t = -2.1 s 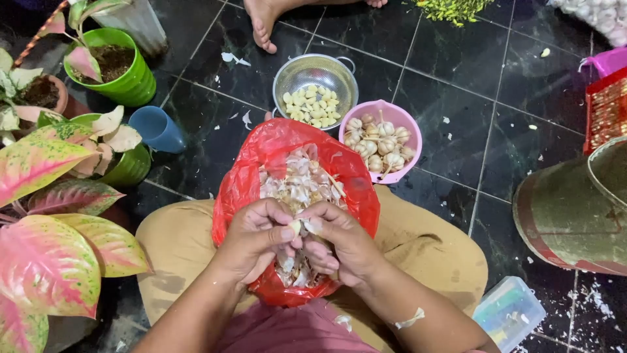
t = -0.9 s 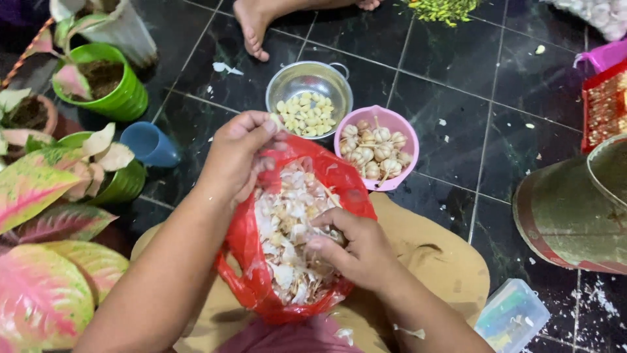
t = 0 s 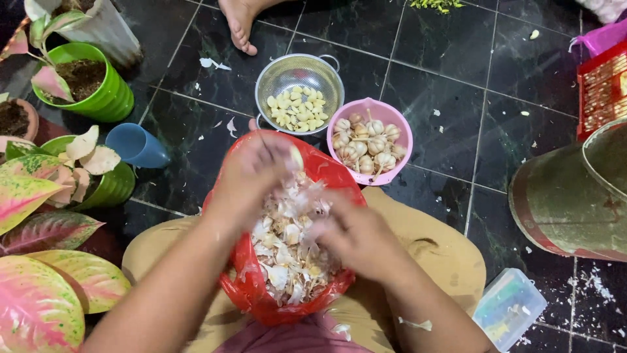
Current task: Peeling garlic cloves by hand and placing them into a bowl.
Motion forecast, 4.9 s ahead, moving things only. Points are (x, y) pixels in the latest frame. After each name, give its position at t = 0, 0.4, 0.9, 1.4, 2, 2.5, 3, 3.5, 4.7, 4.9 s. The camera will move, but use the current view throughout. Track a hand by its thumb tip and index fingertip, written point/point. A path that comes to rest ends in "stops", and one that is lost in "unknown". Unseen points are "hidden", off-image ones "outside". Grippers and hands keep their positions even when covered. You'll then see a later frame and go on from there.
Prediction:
red plastic bag of garlic skins: (285, 227) (285, 227) (278, 237) (289, 236) (290, 229) (286, 228) (281, 231) (264, 230) stops
garlic bulb with stem: hidden hidden hidden hidden hidden hidden (381, 114) (286, 242) (262, 252) (263, 250)
left hand: (294, 163)/(289, 149) (299, 98)/(296, 89) (220, 241)/(212, 196) (274, 246)/(293, 218) (257, 240)/(266, 218) (263, 267)/(253, 259) (262, 258)/(267, 242) (274, 227)/(296, 205) (262, 269)/(257, 228) (261, 277)/(263, 228)
right hand: (314, 230)/(309, 201) (295, 255)/(289, 214) (347, 212)/(343, 189) (412, 113)/(410, 111) (377, 149)/(379, 137) (373, 134)/(378, 125) (384, 113)/(392, 103) (293, 238)/(292, 216) (285, 249)/(265, 223) (292, 239)/(268, 218)

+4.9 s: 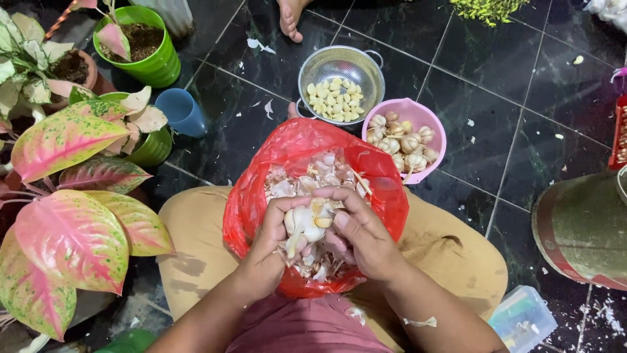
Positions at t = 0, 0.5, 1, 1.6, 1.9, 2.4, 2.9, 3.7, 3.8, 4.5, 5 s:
garlic bulb with stem: (307, 222) (304, 224) (286, 232) (288, 222) (291, 220) (295, 222) (297, 221) (295, 225) (296, 223) (294, 221) (299, 219)
garlic clove: hidden hidden (335, 196) (317, 205) (314, 206) (314, 202) (316, 202) (313, 204) (321, 210) (335, 210) (325, 211)
small paring knife: hidden (347, 219) (356, 183) (355, 198) (353, 211) (346, 218) hidden hidden hidden hidden hidden
left hand: (300, 247)/(308, 202) (315, 239)/(306, 206) (293, 227)/(292, 216) (316, 220)/(308, 201) (307, 212)/(305, 195) (310, 216)/(312, 197) (307, 210)/(312, 200) (303, 213)/(298, 202) (316, 222)/(307, 207) (280, 194)/(299, 193) (328, 230)/(312, 205)
right hand: (337, 215)/(316, 193) (322, 231)/(320, 200) (349, 194)/(339, 183) (336, 211)/(334, 190) (329, 218)/(328, 202) (338, 225)/(320, 212) (345, 211)/(332, 194) (334, 224)/(318, 199) (334, 220)/(318, 195) (349, 210)/(329, 194) (332, 213)/(316, 203)

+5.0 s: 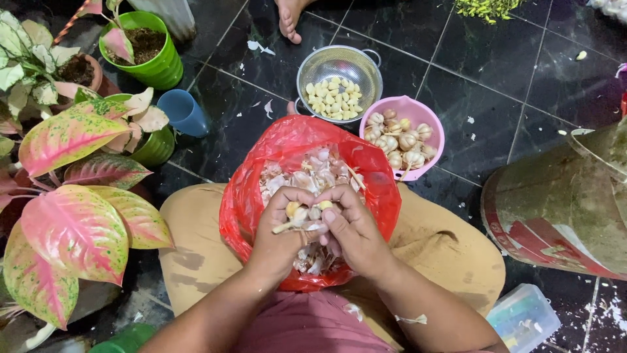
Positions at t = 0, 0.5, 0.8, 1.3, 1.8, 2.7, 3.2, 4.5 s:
garlic clove: (323, 206) (325, 198) (315, 201) (315, 204) (312, 208) (318, 218) (323, 218) (328, 204)
left hand: (327, 225)/(312, 201) (315, 212)/(303, 198) (319, 209)/(311, 199) (310, 211)/(305, 199) (309, 210)/(309, 201) (312, 225)/(309, 212) (322, 230)/(317, 219) (323, 219)/(305, 206)
right hand: (330, 208)/(315, 199) (342, 197)/(316, 185) (328, 214)/(310, 187) (329, 218)/(317, 196) (326, 219)/(320, 209) (334, 230)/(327, 214) (335, 227)/(332, 215) (346, 198)/(338, 197)

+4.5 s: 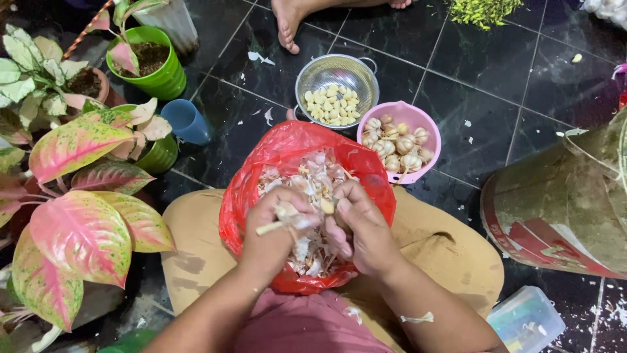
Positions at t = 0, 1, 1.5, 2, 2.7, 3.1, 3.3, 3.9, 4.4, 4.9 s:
garlic bulb with stem: (287, 215) (285, 215) (285, 219) (293, 211) (297, 211) (326, 93) (320, 76) (318, 190) (295, 205) (298, 214)
garlic clove: (326, 206) (312, 209) (310, 210) (312, 209) (315, 210) (336, 100) (331, 80) hidden hidden hidden
garlic clove: hidden hidden hidden hidden hidden hidden hidden hidden (310, 199) (322, 207)
small paring knife: hidden hidden hidden hidden hidden (339, 209) (344, 203) (335, 206) (325, 209) (331, 212)
left hand: (322, 221)/(305, 209) (309, 215)/(305, 200) (314, 219)/(305, 206) (321, 217)/(310, 202) (324, 223)/(320, 200) (334, 108)/(334, 98) (334, 92)/(329, 83) (328, 204)/(337, 172) (308, 214)/(302, 197) (320, 222)/(313, 207)
right hand: (344, 200)/(337, 199) (333, 221)/(322, 198) (332, 209)/(320, 200) (333, 210)/(323, 201) (369, 187)/(360, 175) (325, 214)/(334, 215) (329, 208)/(336, 207) (346, 212)/(340, 182) (329, 218)/(327, 196) (335, 219)/(329, 198)

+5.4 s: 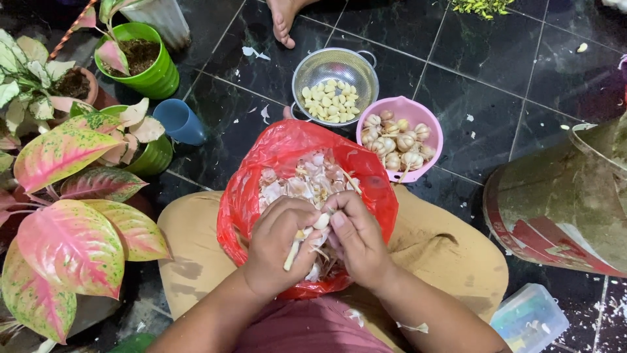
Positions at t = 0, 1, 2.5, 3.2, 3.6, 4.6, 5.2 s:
garlic bulb with stem: (302, 235) (295, 218) (287, 214) (285, 216) (281, 218) (280, 217) (286, 216)
garlic clove: (321, 221) (323, 202) (307, 206) (305, 209) (305, 213) (302, 211) (307, 215)
left hand: (318, 233)/(313, 221) (322, 221)/(316, 205) (306, 219)/(298, 207) (301, 225)/(296, 214) (306, 225)/(293, 215) (301, 221)/(298, 203) (306, 227)/(304, 205)
right hand: (336, 216)/(326, 212) (329, 218)/(324, 206) (328, 223)/(318, 209) (326, 229)/(314, 210) (328, 219)/(315, 213) (323, 219)/(310, 207) (329, 226)/(315, 209)

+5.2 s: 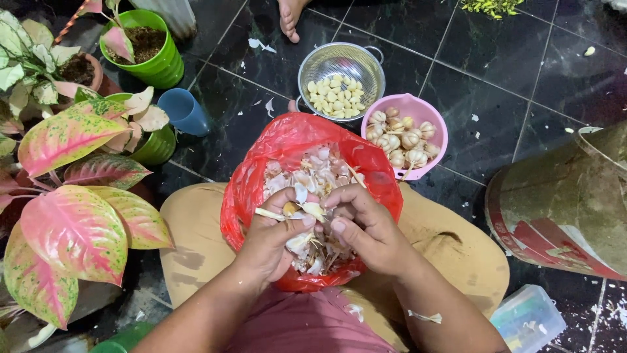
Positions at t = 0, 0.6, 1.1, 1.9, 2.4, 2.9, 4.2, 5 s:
left hand: (311, 222)/(310, 200) (313, 222)/(309, 200) (309, 216)/(305, 204) (318, 220)/(308, 203) (323, 226)/(310, 205) (324, 237)/(311, 211) (319, 228)/(313, 208) (317, 227)/(305, 200)
right hand: (335, 222)/(322, 204) (332, 210)/(322, 206) (345, 203)/(334, 183) (341, 214)/(330, 181) (334, 214)/(323, 206) (339, 201)/(333, 198) (337, 207)/(324, 199) (341, 201)/(333, 194)

